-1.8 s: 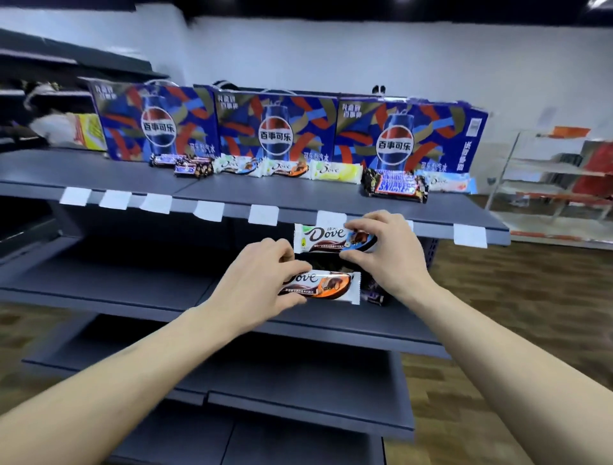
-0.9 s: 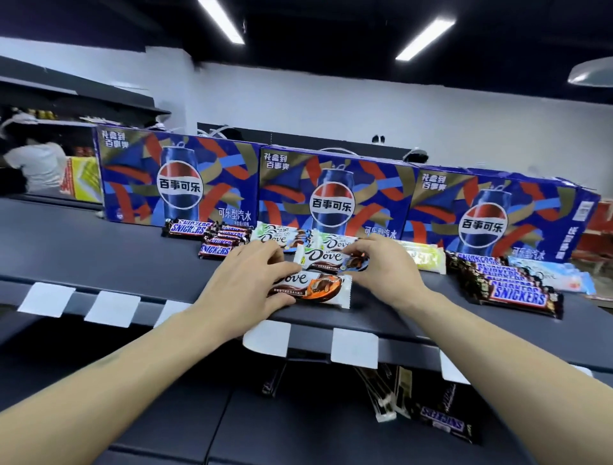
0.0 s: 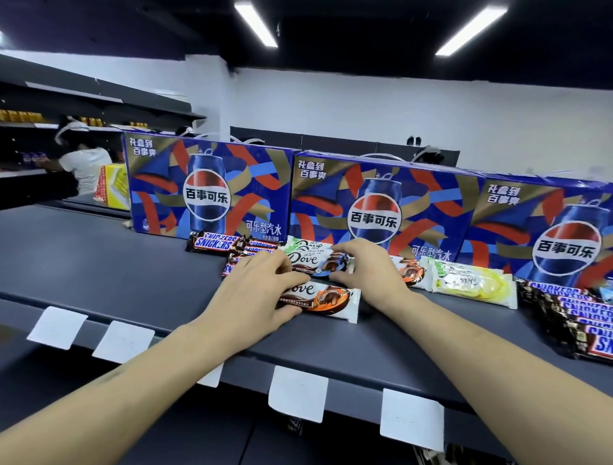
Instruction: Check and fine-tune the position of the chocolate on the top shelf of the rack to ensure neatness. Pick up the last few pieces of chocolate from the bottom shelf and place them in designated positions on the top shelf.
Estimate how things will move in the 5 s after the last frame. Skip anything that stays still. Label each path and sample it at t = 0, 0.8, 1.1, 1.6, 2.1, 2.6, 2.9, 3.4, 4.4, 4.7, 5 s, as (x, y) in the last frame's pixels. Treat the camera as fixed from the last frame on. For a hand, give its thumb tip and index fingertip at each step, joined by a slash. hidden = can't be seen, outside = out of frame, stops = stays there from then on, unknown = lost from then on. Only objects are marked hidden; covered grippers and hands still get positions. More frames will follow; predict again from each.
white and orange Dove chocolate bar: (316, 297) (396, 272) (395, 271) (386, 270) stops
left hand: (300, 309)/(307, 280) (389, 282)/(390, 262) (387, 281)/(387, 259) (477, 352)/(469, 316) outside outside outside outside/(442, 435) outside outside outside
right hand: (331, 273)/(333, 247) (451, 267)/(446, 254) (452, 279)/(449, 266) (501, 351)/(498, 320) outside outside outside outside outside outside outside

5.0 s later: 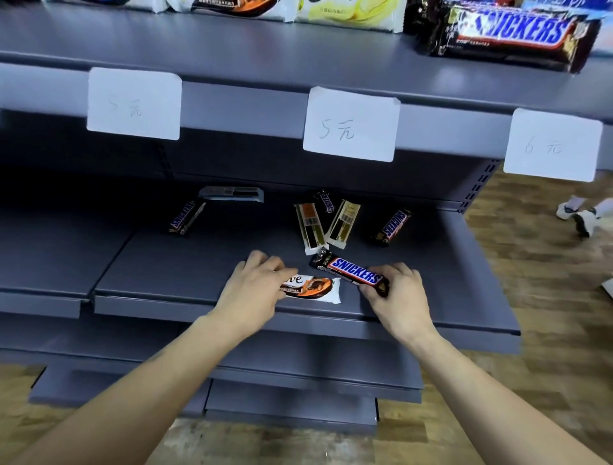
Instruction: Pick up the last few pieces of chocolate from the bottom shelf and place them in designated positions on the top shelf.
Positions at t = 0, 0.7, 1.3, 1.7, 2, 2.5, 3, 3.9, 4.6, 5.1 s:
white and orange Dove chocolate bar: (303, 287) outside hidden hidden (499, 23) (546, 43) (502, 46) (204, 15) outside outside
large Snickers bar: (351, 271) (436, 372) hidden hidden (532, 8) (535, 41) (516, 38) stops
left hand: (282, 287)/(298, 263) outside/(348, 437) unknown
right hand: (365, 284)/(370, 267) (458, 407)/(468, 369) unknown

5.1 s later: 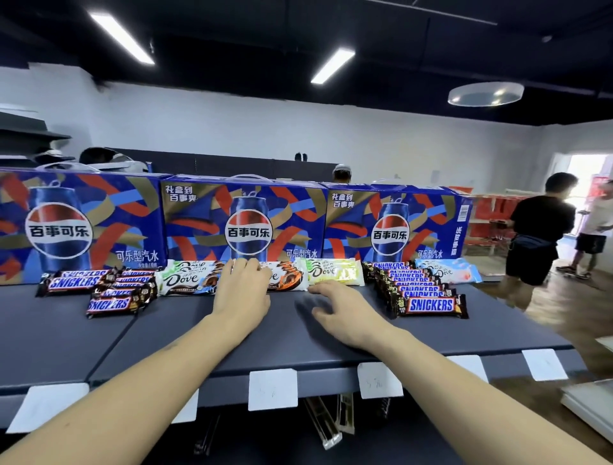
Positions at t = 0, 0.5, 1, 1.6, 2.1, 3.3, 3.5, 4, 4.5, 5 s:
white and orange Dove chocolate bar: (323, 422) (323, 422) (323, 422) (323, 422) (319, 420) outside outside outside outside outside
yellow Dove chocolate bar: (345, 411) (345, 411) (345, 411) (345, 411) (346, 409) (344, 436) (344, 436) (344, 443) outside (410, 460)
left hand: (267, 289)/(267, 275) (353, 366)/(347, 330) outside outside/(336, 463) (341, 452)/(332, 428) outside/(304, 458) outside/(304, 463) outside/(312, 454) outside outside
right hand: (316, 307)/(309, 287) (364, 373)/(355, 335) outside outside/(355, 444) (343, 437)/(344, 418) (358, 453)/(355, 429) (358, 454)/(356, 428) (363, 461)/(357, 432) outside/(375, 458) outside/(428, 442)

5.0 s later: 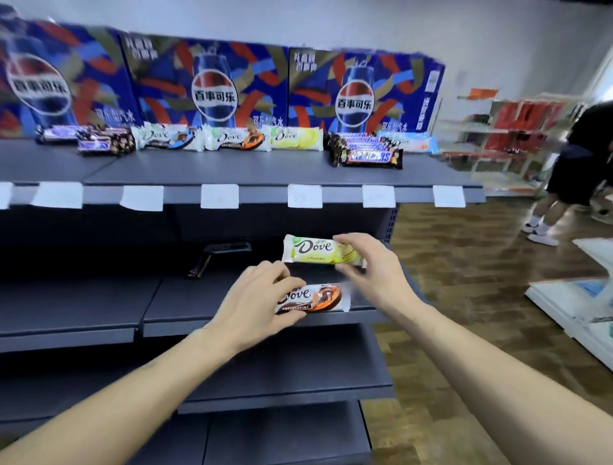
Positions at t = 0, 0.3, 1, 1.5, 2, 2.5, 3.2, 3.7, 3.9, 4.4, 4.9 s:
white and orange Dove chocolate bar: (312, 298) (306, 255) (250, 172) (243, 153) (241, 142) (237, 141) stops
yellow Dove chocolate bar: (323, 250) (324, 204) (294, 156) (293, 144) stops
left hand: (304, 314)/(304, 284) (294, 276)/(290, 239) (238, 178)/(237, 150) (234, 154)/(235, 135) (228, 143)/(233, 130) (235, 148)/(235, 127) (269, 194)/(271, 179) (281, 310)/(284, 277) (287, 314)/(290, 285) (301, 293)/(301, 274) (304, 267)/(296, 249)
right hand: (339, 267)/(336, 238) (345, 222)/(341, 189) (305, 168)/(303, 142) (301, 152)/(301, 132) (314, 137)/(304, 136) (300, 144)/(300, 136) (302, 182)/(313, 197) (320, 288)/(322, 271) (322, 294)/(327, 278) (323, 286)/(331, 274) (326, 274)/(335, 264)

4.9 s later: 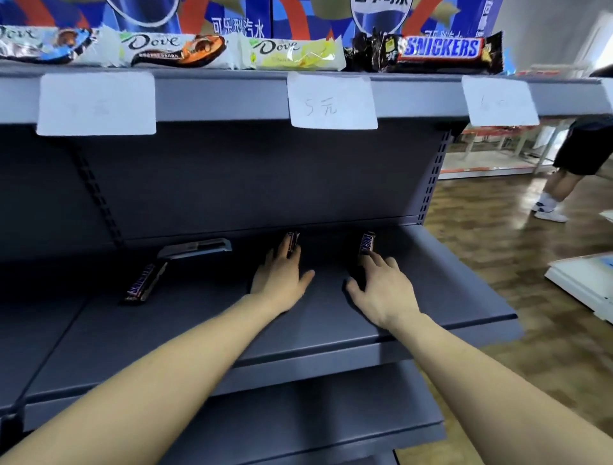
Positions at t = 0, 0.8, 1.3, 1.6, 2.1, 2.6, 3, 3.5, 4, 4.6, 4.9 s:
large Snickers bar: (367, 245) (343, 277) (337, 283) (337, 284) (345, 287) (346, 298) (376, 254) (324, 97) outside (221, 39) (371, 37)
mini Snickers bar: (292, 243) (282, 279) (277, 290) (278, 295) (294, 311) (319, 336) (349, 353) (202, 115) outside outside outside
left hand: (313, 269)/(298, 242) (275, 289)/(286, 275) (271, 309)/(269, 279) (283, 314)/(279, 286) (284, 316)/(293, 298) (307, 352)/(306, 326) (327, 377)/(323, 331) (139, 168)/(136, 61) outside (110, 6)/outside outside
right hand: (349, 277)/(359, 260) (353, 290)/(355, 260) (349, 289)/(345, 275) (346, 290)/(350, 276) (357, 299)/(357, 281) (362, 318)/(354, 288) (411, 281)/(391, 236) (380, 120)/(352, 56) outside (238, 43)/(225, 18) (395, 46)/(381, 19)

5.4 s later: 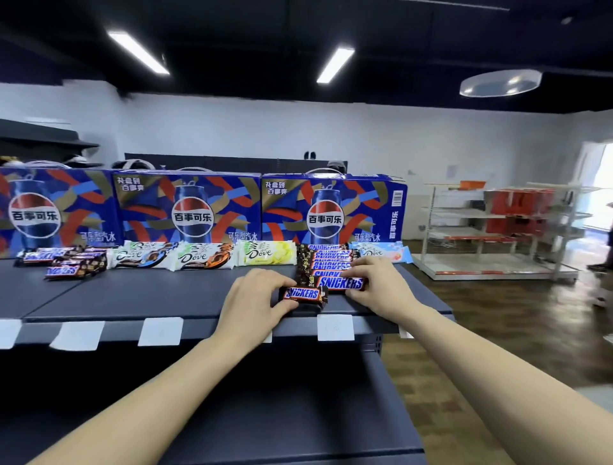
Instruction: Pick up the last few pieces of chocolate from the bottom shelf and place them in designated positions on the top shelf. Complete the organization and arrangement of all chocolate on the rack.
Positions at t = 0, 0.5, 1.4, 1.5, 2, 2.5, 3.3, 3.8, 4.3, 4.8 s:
mini Snickers bar: (304, 294) (272, 291) (62, 282) (53, 280) (50, 276) (51, 277) (51, 277) (51, 277) hidden hidden
medium Snickers bar: (159, 387) (159, 387) (159, 387) (159, 387) (159, 387) (159, 387) (159, 387) (159, 387) (154, 395) (162, 408)
light blue and pink Dove chocolate bar: (199, 362) (199, 362) (199, 362) (199, 362) (199, 362) (199, 362) (199, 362) (199, 362) (192, 365) (185, 399)
left hand: (297, 298)/(295, 280) (266, 294)/(264, 276) (52, 285)/(57, 269) (45, 284)/(48, 269) (41, 282)/(49, 258) (27, 308)/(40, 287) outside/(85, 458) (146, 436)/(148, 412) (163, 406)/(159, 392) (144, 414)/(153, 391)
right hand: (346, 290)/(341, 276) (327, 291)/(327, 261) (110, 269)/(119, 261) (101, 270)/(109, 263) (101, 272)/(105, 265) (84, 306)/(95, 290) outside/(129, 439) (181, 428)/(192, 402) (194, 373)/(201, 358) (195, 396)/(192, 395)

